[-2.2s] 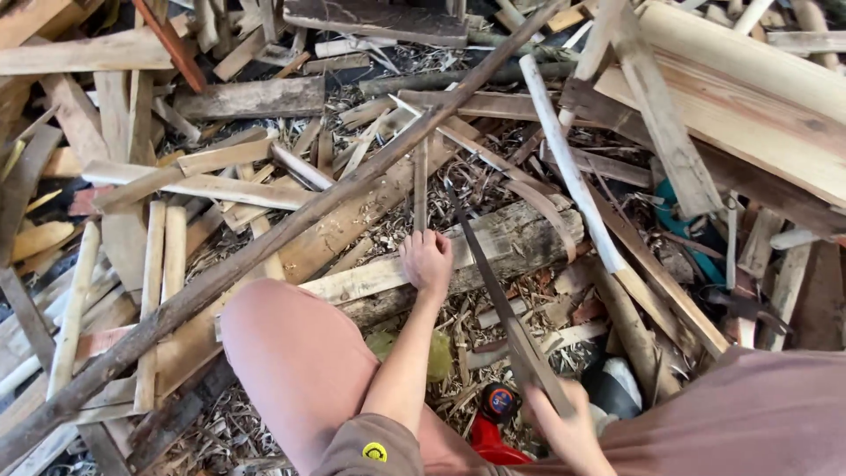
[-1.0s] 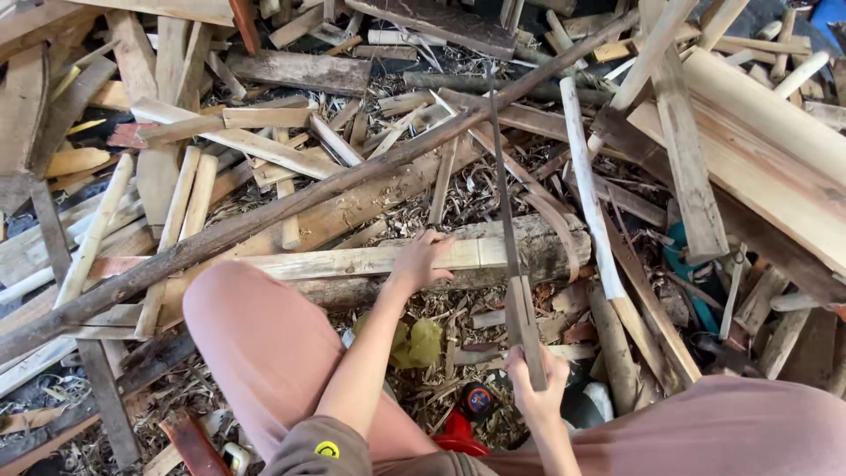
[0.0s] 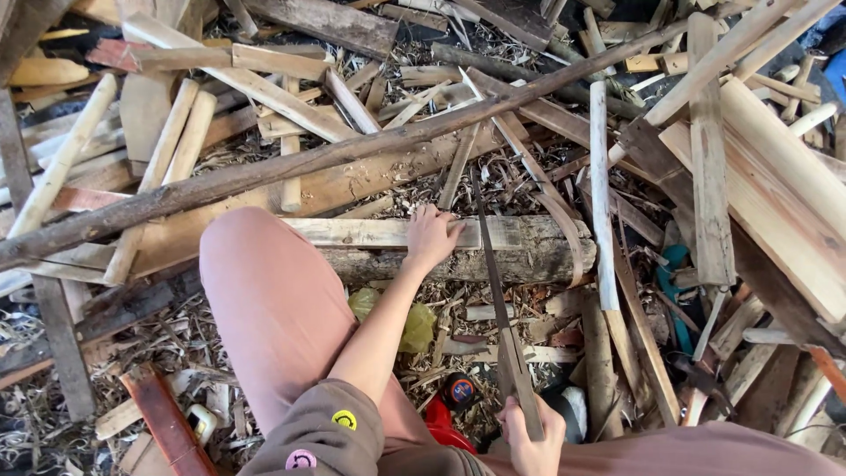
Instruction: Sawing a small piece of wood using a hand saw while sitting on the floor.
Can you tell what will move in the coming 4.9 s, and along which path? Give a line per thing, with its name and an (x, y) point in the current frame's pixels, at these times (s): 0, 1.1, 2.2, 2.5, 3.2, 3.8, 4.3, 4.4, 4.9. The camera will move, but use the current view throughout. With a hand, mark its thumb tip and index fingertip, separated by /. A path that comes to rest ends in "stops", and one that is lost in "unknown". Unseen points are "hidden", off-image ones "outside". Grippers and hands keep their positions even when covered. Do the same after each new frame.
hand saw with wooden handle: (501, 315) (502, 322) (499, 311) (503, 352) (501, 304) (492, 303) (496, 277) stops
pale flat wooden plank: (383, 234) (370, 250) (372, 241) (380, 235) (370, 236) (370, 242) (373, 250) (373, 245) (369, 241)
left hand: (466, 221)/(453, 219) (460, 221)/(452, 225) (457, 217)/(449, 223) (461, 213)/(454, 217) (453, 213)/(446, 221) (449, 220)/(444, 226) (453, 227)/(450, 233) (454, 224)/(450, 230) (449, 215)/(446, 223)
right hand: (513, 403)/(504, 417) (506, 405)/(501, 413) (498, 405)/(495, 420) (506, 466)/outside (507, 395)/(501, 412) (485, 381)/(474, 385) (494, 355)/(486, 366) (493, 364)/(486, 374) (488, 358)/(480, 365)

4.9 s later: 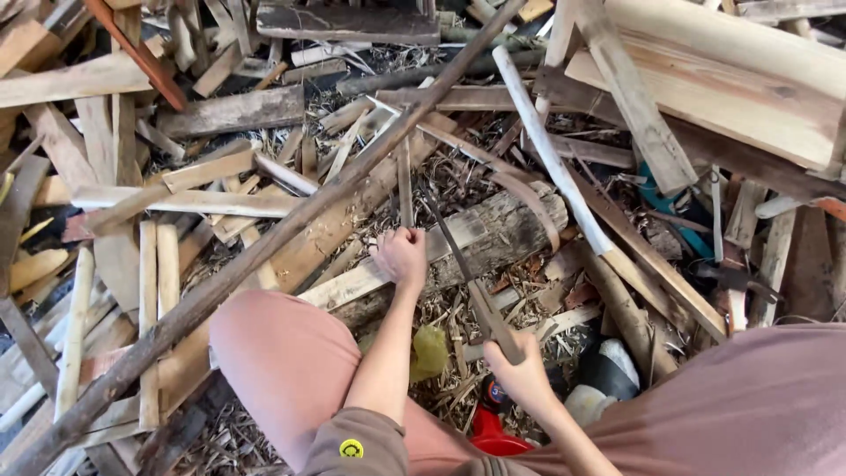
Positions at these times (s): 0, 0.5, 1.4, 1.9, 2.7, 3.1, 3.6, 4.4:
hand saw with wooden handle: (469, 278) (476, 281) (492, 322) (468, 281) (513, 353) (488, 316) (516, 329) (511, 346)
right hand: (490, 351)/(486, 360) (505, 359)/(503, 375) (525, 408)/(526, 422) (494, 352)/(493, 366) (541, 444)/(542, 451) (511, 389)/(516, 408) (565, 418)/(569, 442) (542, 437)/(545, 452)

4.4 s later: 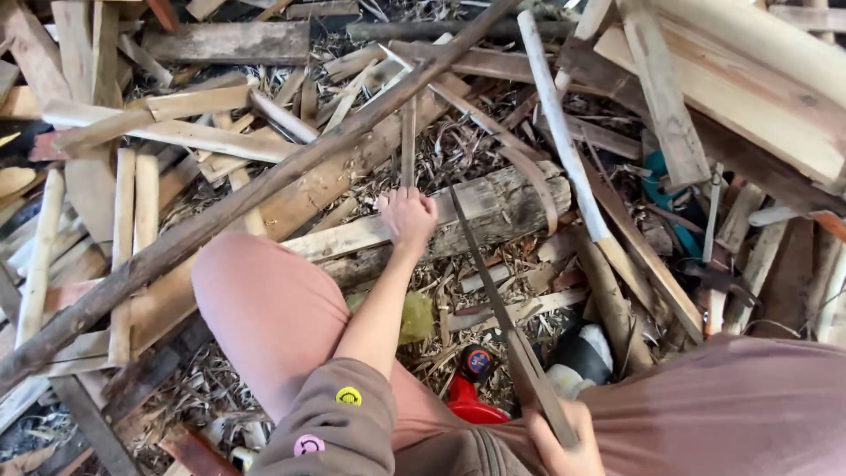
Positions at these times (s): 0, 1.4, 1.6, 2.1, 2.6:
hand saw with wooden handle: (504, 320) (521, 319) (529, 280) (538, 217) (546, 250)
pale flat wooden plank: (354, 235) (353, 239) (350, 236) (364, 238) (460, 230)
left hand: (422, 199)/(419, 198) (431, 195)/(430, 197) (459, 212)/(438, 193) (449, 221)/(441, 177) (516, 232)/(509, 180)
right hand: (526, 410)/(528, 425) (562, 427)/(555, 422) (547, 382)/(539, 389) (549, 317)/(544, 299) (500, 320)/(501, 294)

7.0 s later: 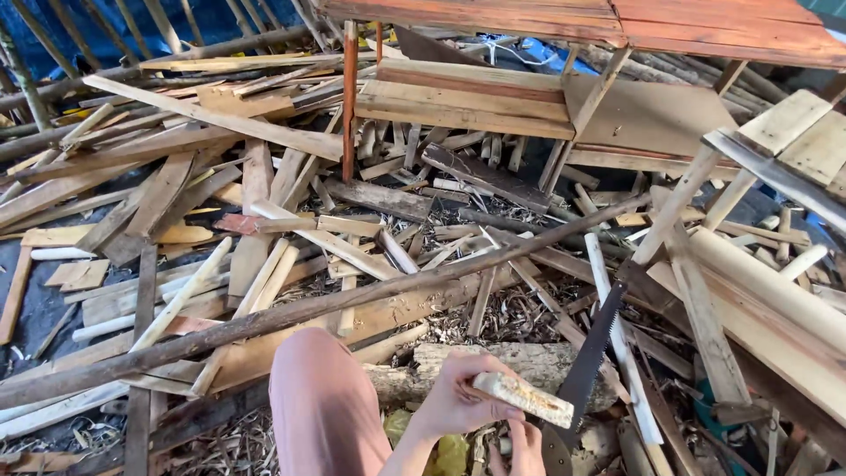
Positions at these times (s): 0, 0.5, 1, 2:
pale flat wooden plank: (509, 394) (559, 436) (563, 409) (426, 372)
left hand: (519, 418)/(522, 387) (530, 384)/(534, 395) (610, 472)/(664, 434) (485, 360)/(488, 343)
right hand: (497, 456)/(515, 415) (476, 438)/(480, 417) outside outside

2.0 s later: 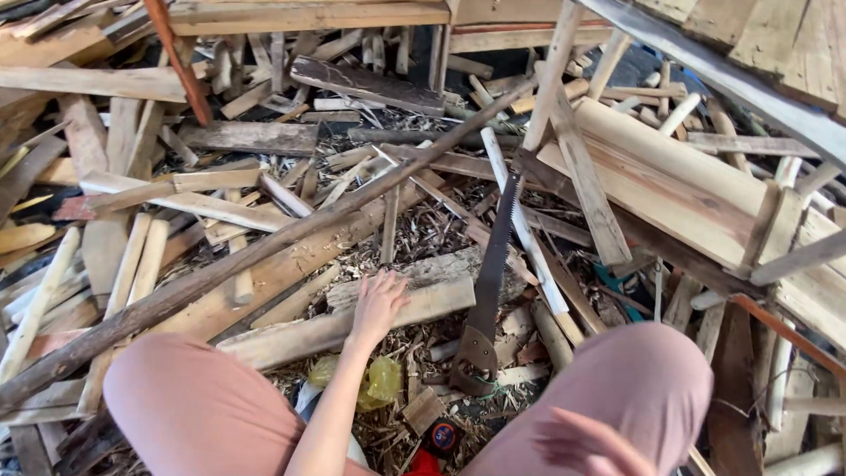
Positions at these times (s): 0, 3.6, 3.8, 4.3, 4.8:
pale flat wooden plank: (350, 324) (316, 291) (322, 287) (314, 290) (309, 293)
long-handled hooked machete: hidden (566, 312) (468, 331) (452, 322) (449, 328)
left hand: (408, 296)/(409, 277) (363, 279)/(361, 268) (366, 278)/(365, 263) (377, 279)/(363, 270) (375, 284)/(361, 268)
right hand: (597, 450)/(557, 411) (537, 382)/(543, 353) (456, 351)/(459, 346) (444, 344)/(452, 336) (442, 351)/(453, 337)

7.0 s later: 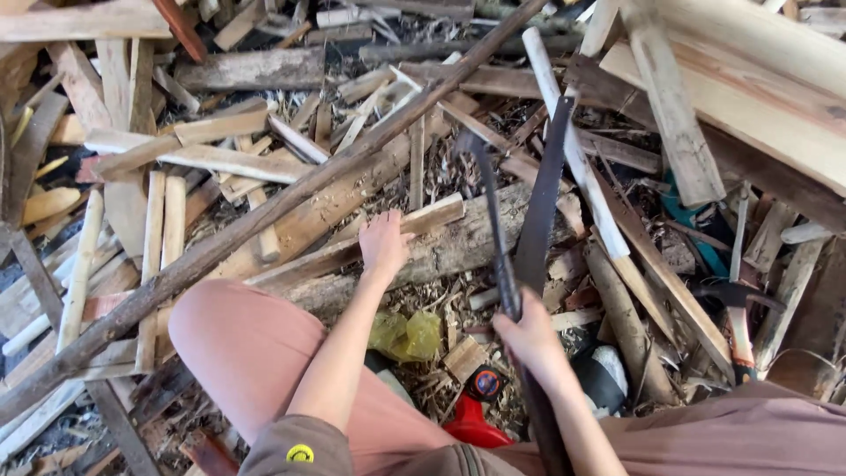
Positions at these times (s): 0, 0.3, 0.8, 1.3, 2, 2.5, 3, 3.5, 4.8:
long-handled hooked machete: (510, 297) (498, 314) (496, 307) (493, 308) (495, 303) (490, 304) (511, 289) stops
right hand: (500, 318)/(504, 306) (484, 333)/(491, 324) (490, 329)/(492, 319) (485, 330)/(487, 320) (484, 322)/(486, 316) (479, 319)/(479, 314) (496, 308)/(497, 298) (490, 308)/(491, 299) (488, 302)/(493, 297)

